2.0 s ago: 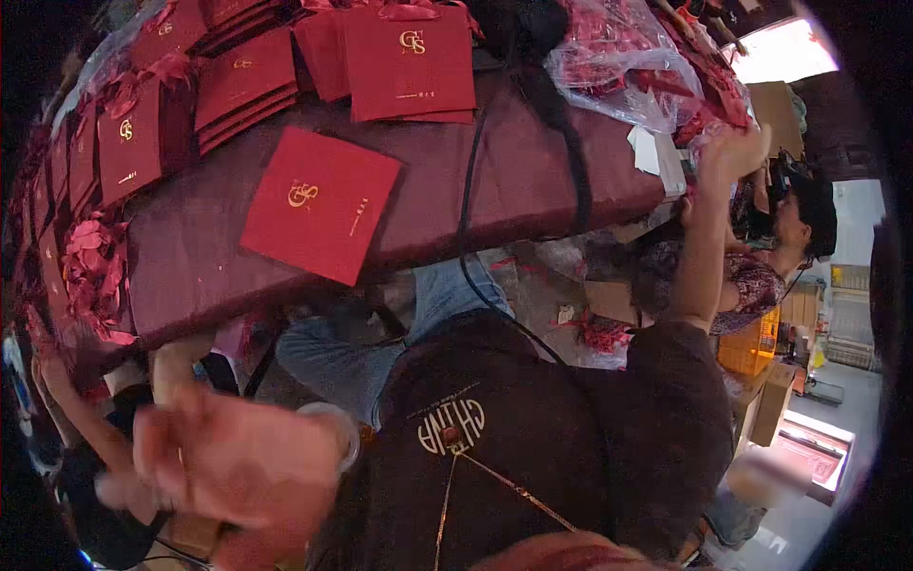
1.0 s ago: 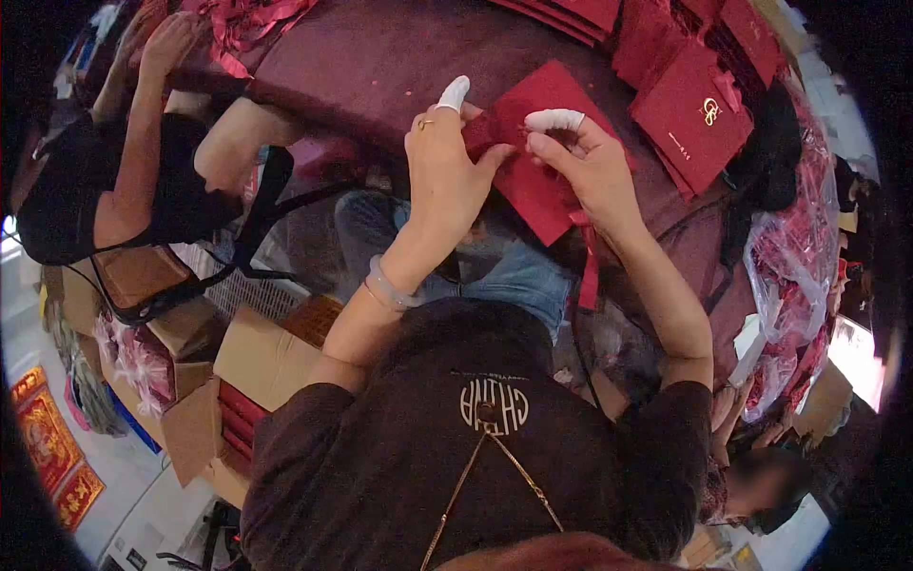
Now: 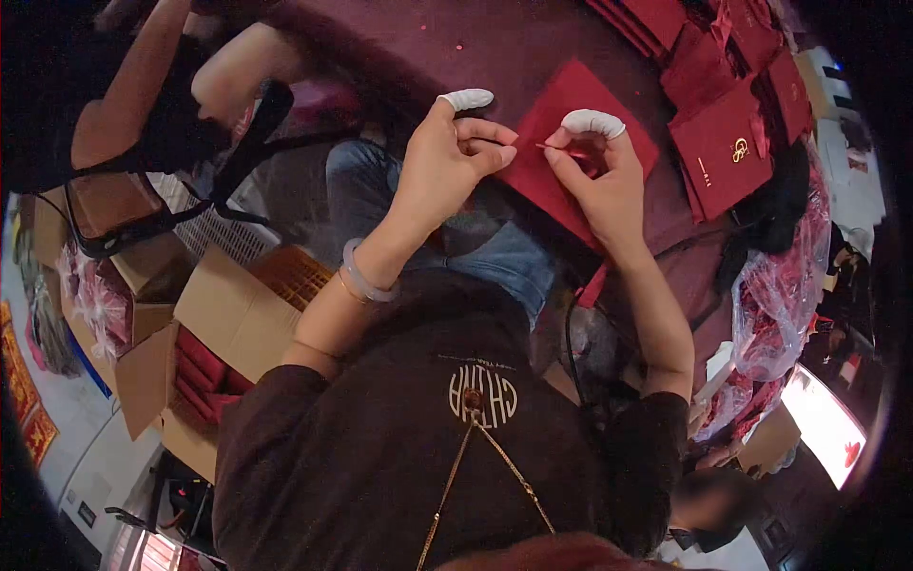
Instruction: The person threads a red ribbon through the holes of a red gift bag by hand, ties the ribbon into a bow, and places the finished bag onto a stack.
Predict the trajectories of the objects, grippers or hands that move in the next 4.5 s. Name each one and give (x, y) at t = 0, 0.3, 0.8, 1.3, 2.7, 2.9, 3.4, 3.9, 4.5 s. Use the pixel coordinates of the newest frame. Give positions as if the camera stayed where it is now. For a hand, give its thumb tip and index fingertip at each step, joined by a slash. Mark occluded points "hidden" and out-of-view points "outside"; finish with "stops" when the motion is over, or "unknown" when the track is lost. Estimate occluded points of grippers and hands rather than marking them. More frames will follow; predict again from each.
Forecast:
red gift bag with gold logo: (573, 151) (573, 146) (579, 147) (584, 134) (587, 153) (582, 153) (582, 151) (580, 151) (589, 160)
red satin ribbon: (602, 221) (600, 221) (587, 225) (594, 235) (606, 232) (603, 231) (581, 213) (562, 181) (590, 182)
left hand: (509, 152)/(485, 102) (508, 153)/(484, 105) (510, 159)/(483, 109) (527, 161)/(493, 112) (510, 158)/(521, 118) (501, 163)/(517, 125) (473, 153)/(481, 110) (430, 158)/(428, 109) (533, 164)/(535, 104)
right hand: (552, 152)/(565, 124) (543, 153)/(556, 132) (541, 166)/(538, 136) (552, 155)/(571, 129) (559, 183)/(563, 117) (565, 177)/(563, 121) (562, 173)/(557, 115) (568, 179)/(555, 119) (621, 198)/(599, 133)

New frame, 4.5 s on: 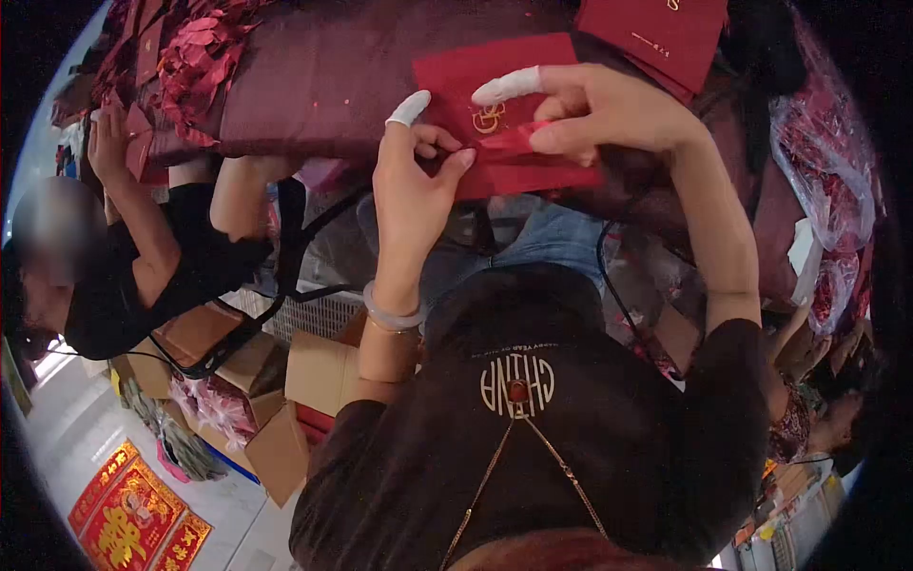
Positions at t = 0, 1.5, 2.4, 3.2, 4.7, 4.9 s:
red satin ribbon: (516, 141) (529, 152) (527, 147) (523, 158) (530, 161) (518, 165)
left hand: (466, 155)/(428, 103) (450, 114)/(408, 77) (438, 113)/(405, 85) (464, 125)/(404, 82) (461, 127)/(401, 79) (467, 137)/(394, 80)
right hand: (536, 143)/(484, 92) (512, 88)/(502, 86) (481, 70)/(475, 56) (480, 89)/(472, 75) (478, 84)/(477, 71) (475, 88)/(470, 74)

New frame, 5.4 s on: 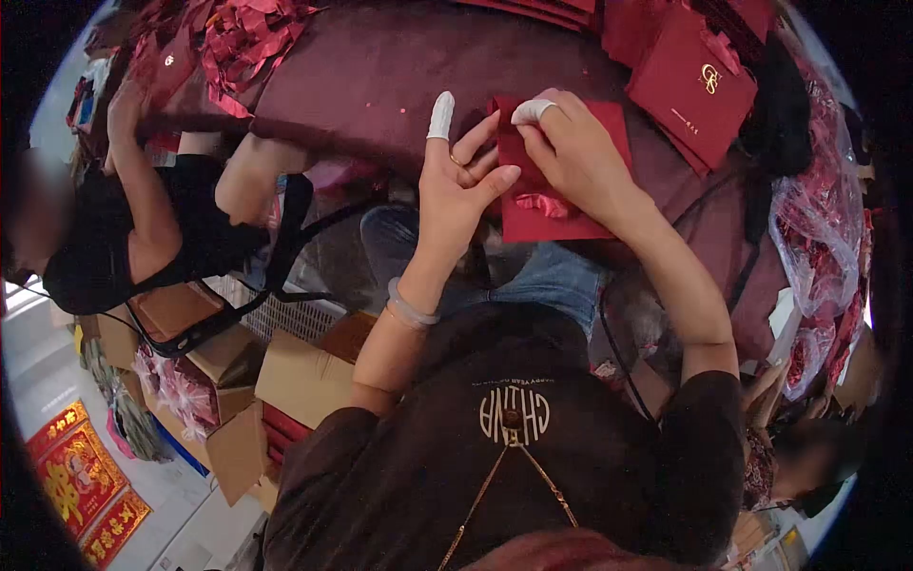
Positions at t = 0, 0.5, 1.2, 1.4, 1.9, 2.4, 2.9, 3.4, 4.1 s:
red gift bag with gold logo: (564, 170) (564, 179) (565, 177) (565, 177) (564, 176) (567, 184) (584, 187) (579, 203) (568, 196)
red satin ribbon: (556, 208) (561, 210) (562, 213) (561, 212) (557, 213) (549, 227) (575, 215) (584, 200) (572, 200)
left hand: (513, 169)/(449, 101) (510, 164)/(456, 108) (513, 168)/(466, 110) (514, 168)/(468, 113) (512, 169)/(468, 114) (511, 181)/(472, 128) (509, 170)/(493, 118) (493, 168)/(485, 131) (486, 234)/(485, 218)
right hand: (526, 128)/(528, 115) (536, 134)/(534, 122) (531, 136)/(531, 122) (530, 135)/(531, 123) (530, 147)/(527, 132) (526, 168)/(516, 150) (538, 145)/(538, 130) (567, 103)/(532, 114) (554, 124)/(520, 137)

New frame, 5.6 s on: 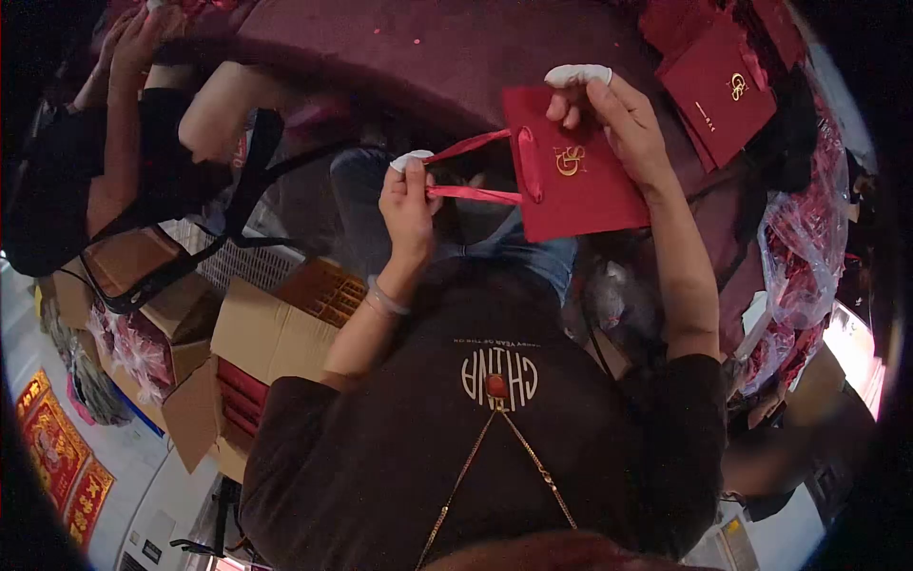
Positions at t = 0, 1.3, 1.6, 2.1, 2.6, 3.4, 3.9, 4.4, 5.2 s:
red gift bag with gold logo: (576, 161) (565, 117) (565, 117) (565, 117) (565, 117) (568, 106) (563, 95) (560, 90) (557, 86)
red satin ribbon: (485, 191) (448, 76) stops
red satin ribbon: hidden hidden (787, 263) (802, 336) (794, 352) (609, 184) (612, 193) (612, 199) (600, 225)
left hand: (413, 159)/(427, 157) (587, 549)/(722, 402) (598, 568)/(716, 461) (515, 537)/(665, 484) (549, 470)/(647, 390) (537, 168)/(485, 94) (513, 137)/(462, 78) (515, 140)/(470, 83) (518, 144)/(477, 82)
right hand: (595, 85)/(552, 81) (791, 292)/(796, 293) (783, 260)/(789, 260) (811, 356)/(813, 347) (851, 362)/(843, 349) (580, 103)/(566, 77) (578, 112)/(562, 91) (543, 116)/(538, 100) (524, 135)/(521, 111)

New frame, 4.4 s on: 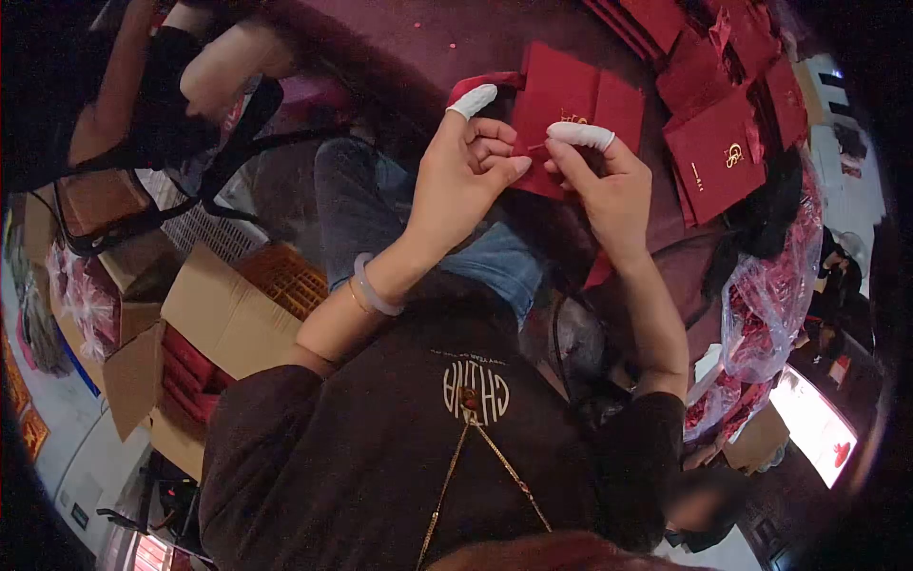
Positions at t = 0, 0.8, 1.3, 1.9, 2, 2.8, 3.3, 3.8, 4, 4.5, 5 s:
red satin ribbon: (602, 236) (588, 257) (580, 265) (566, 230) (567, 230) (567, 237) (568, 238) (576, 232) (577, 221) stops
left hand: (523, 162)/(494, 98) (524, 167)/(501, 99) (522, 165)/(503, 93) (511, 152)/(496, 101) (510, 151)/(497, 99) (513, 152)/(499, 100) (514, 152)/(499, 102) (521, 166)/(499, 107) (521, 164)/(497, 103) (507, 147)/(497, 109) (511, 151)/(496, 121)
right hand: (556, 146)/(554, 130) (533, 159)/(538, 137) (533, 167)/(528, 137) (581, 131)/(584, 112) (576, 134)/(580, 114) (540, 146)/(541, 130) (545, 157)/(542, 139) (539, 145)/(543, 134) (544, 134)/(543, 118) (562, 127)/(557, 110) (554, 128)/(552, 112)

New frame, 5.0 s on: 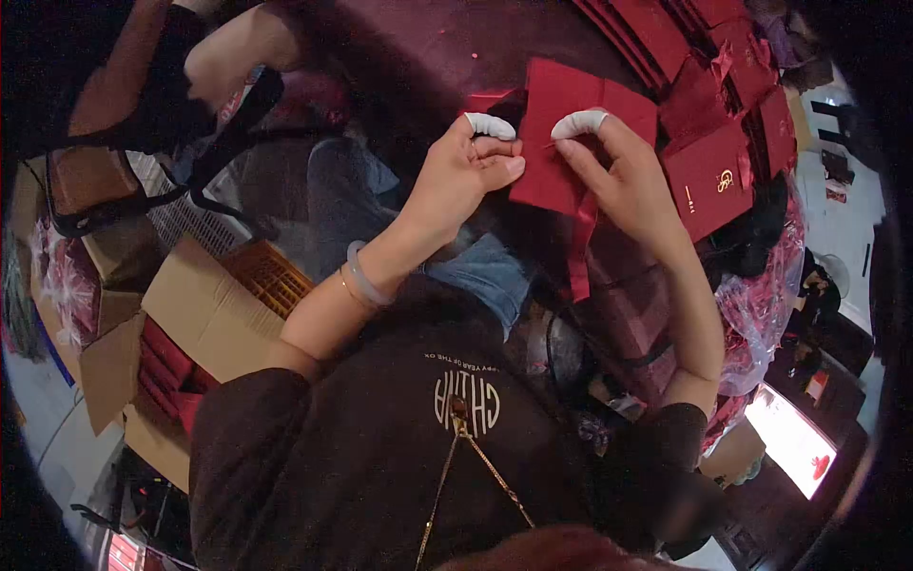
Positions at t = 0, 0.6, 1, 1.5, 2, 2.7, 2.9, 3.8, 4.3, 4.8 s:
red gift bag with gold logo: (585, 143) (573, 147) (575, 147) (579, 150) (582, 152) (589, 157) (584, 160) (588, 171) (583, 176) (579, 175)
red satin ribbon: (582, 231) (572, 242) (568, 253) (567, 253) (570, 266) (579, 288) (573, 289) (577, 250) (580, 247) (584, 254)
left hand: (521, 164)/(509, 134) (524, 169)/(512, 137) (523, 169)/(512, 138) (525, 170)/(518, 132) (524, 173)/(516, 137) (519, 171)/(512, 145) (519, 174)/(515, 143) (519, 184)/(528, 161) (505, 184)/(524, 158) (505, 187)/(508, 152)
right hand: (567, 145)/(565, 131) (558, 169)/(560, 154) (555, 176)/(561, 161) (555, 182)/(557, 167) (557, 202)/(548, 177) (541, 214)/(541, 183) (540, 193)/(543, 178) (553, 210)/(562, 174) (552, 215)/(549, 173) (552, 206)/(558, 190)

